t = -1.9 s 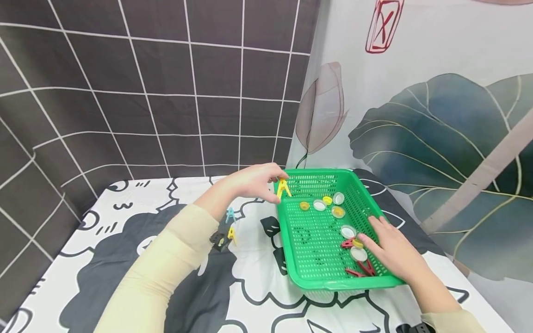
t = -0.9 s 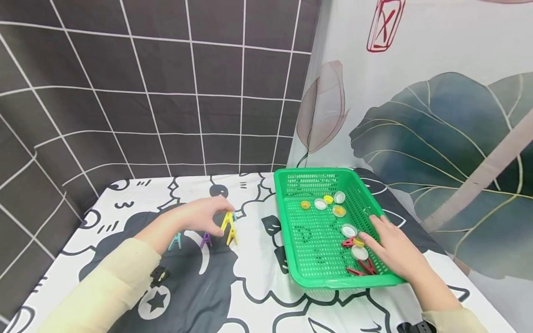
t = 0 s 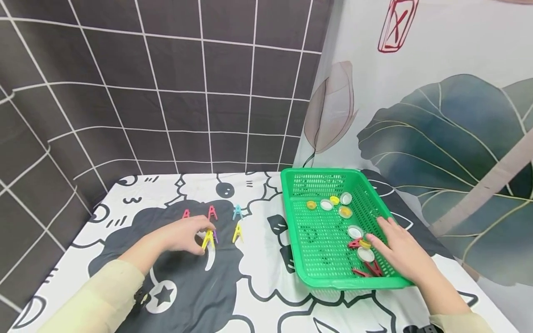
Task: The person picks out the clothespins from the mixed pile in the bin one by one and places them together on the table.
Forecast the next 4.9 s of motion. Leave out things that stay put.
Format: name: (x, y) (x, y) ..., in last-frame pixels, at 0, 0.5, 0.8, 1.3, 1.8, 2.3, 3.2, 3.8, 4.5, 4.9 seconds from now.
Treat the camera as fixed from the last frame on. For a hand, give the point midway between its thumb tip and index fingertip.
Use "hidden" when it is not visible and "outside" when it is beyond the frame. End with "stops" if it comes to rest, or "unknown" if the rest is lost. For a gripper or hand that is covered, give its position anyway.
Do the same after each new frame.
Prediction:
yellow clothespin: (208, 240) (193, 249) (185, 253) (174, 262) stops
left hand: (211, 243) (195, 253) (187, 258) (178, 266) (178, 263) (190, 249) (246, 226) (295, 214) (335, 203) (353, 185)

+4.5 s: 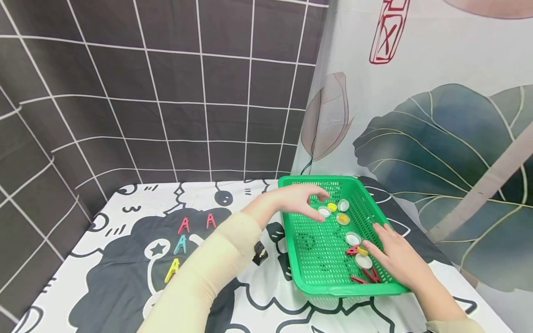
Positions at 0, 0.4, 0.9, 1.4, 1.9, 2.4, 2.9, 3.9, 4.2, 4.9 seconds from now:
left hand: (331, 208) (348, 190) (362, 179) (366, 203) (365, 231) (363, 249) (363, 253) (362, 246) (358, 250) (358, 254)

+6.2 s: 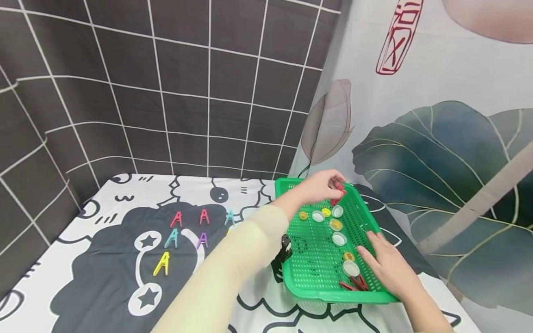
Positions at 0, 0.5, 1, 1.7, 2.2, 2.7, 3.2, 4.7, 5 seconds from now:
red clothespin: (337, 192) (320, 186) (295, 180) (269, 184) (242, 194) (217, 215) (200, 246) (197, 267) (197, 267)
left hand: (350, 190) (329, 180) (299, 175) (268, 185) (243, 198) (216, 219) (198, 254) (219, 246) (246, 240)

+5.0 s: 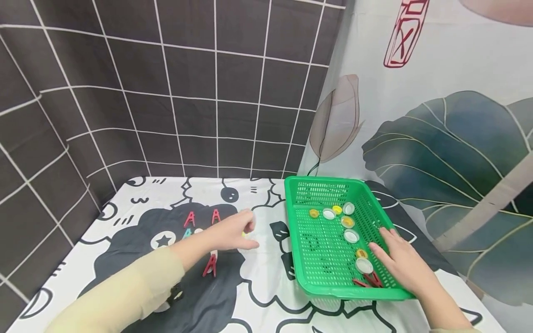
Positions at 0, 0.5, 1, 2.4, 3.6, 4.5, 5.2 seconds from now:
red clothespin: (372, 278) (372, 278) (372, 278) (372, 278) (372, 278) (373, 279) (371, 242)
left hand: (257, 239) (315, 221) (345, 218) (374, 214) (377, 270) (373, 279) (367, 245)

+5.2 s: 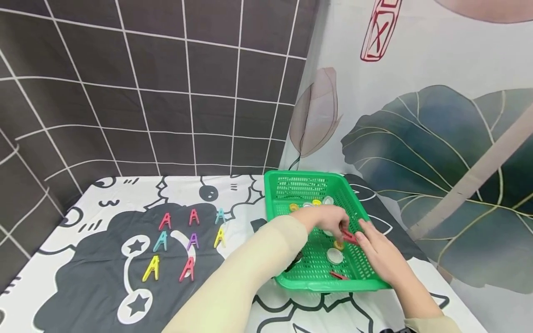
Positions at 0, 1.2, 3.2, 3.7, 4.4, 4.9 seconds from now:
red clothespin: (350, 237) (289, 189) (215, 262) (220, 260) (218, 269) (218, 269)
left hand: (347, 239) (285, 193) (216, 273) (220, 266) (255, 235) (292, 237)

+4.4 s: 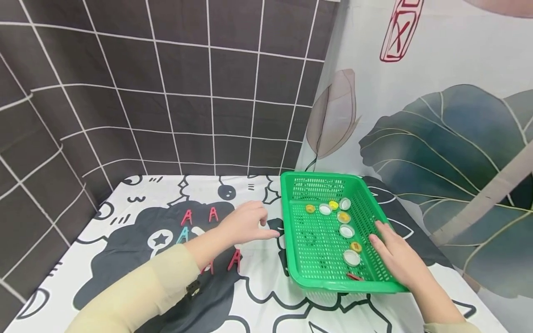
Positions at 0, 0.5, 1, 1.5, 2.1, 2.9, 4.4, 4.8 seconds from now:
red clothespin: (355, 277) (355, 277) (355, 277) (355, 277) (355, 277) (360, 278) (352, 274) (358, 261)
left hand: (272, 233) (308, 236) (339, 243) (350, 259) (357, 275) (357, 286) (354, 282) (355, 263)

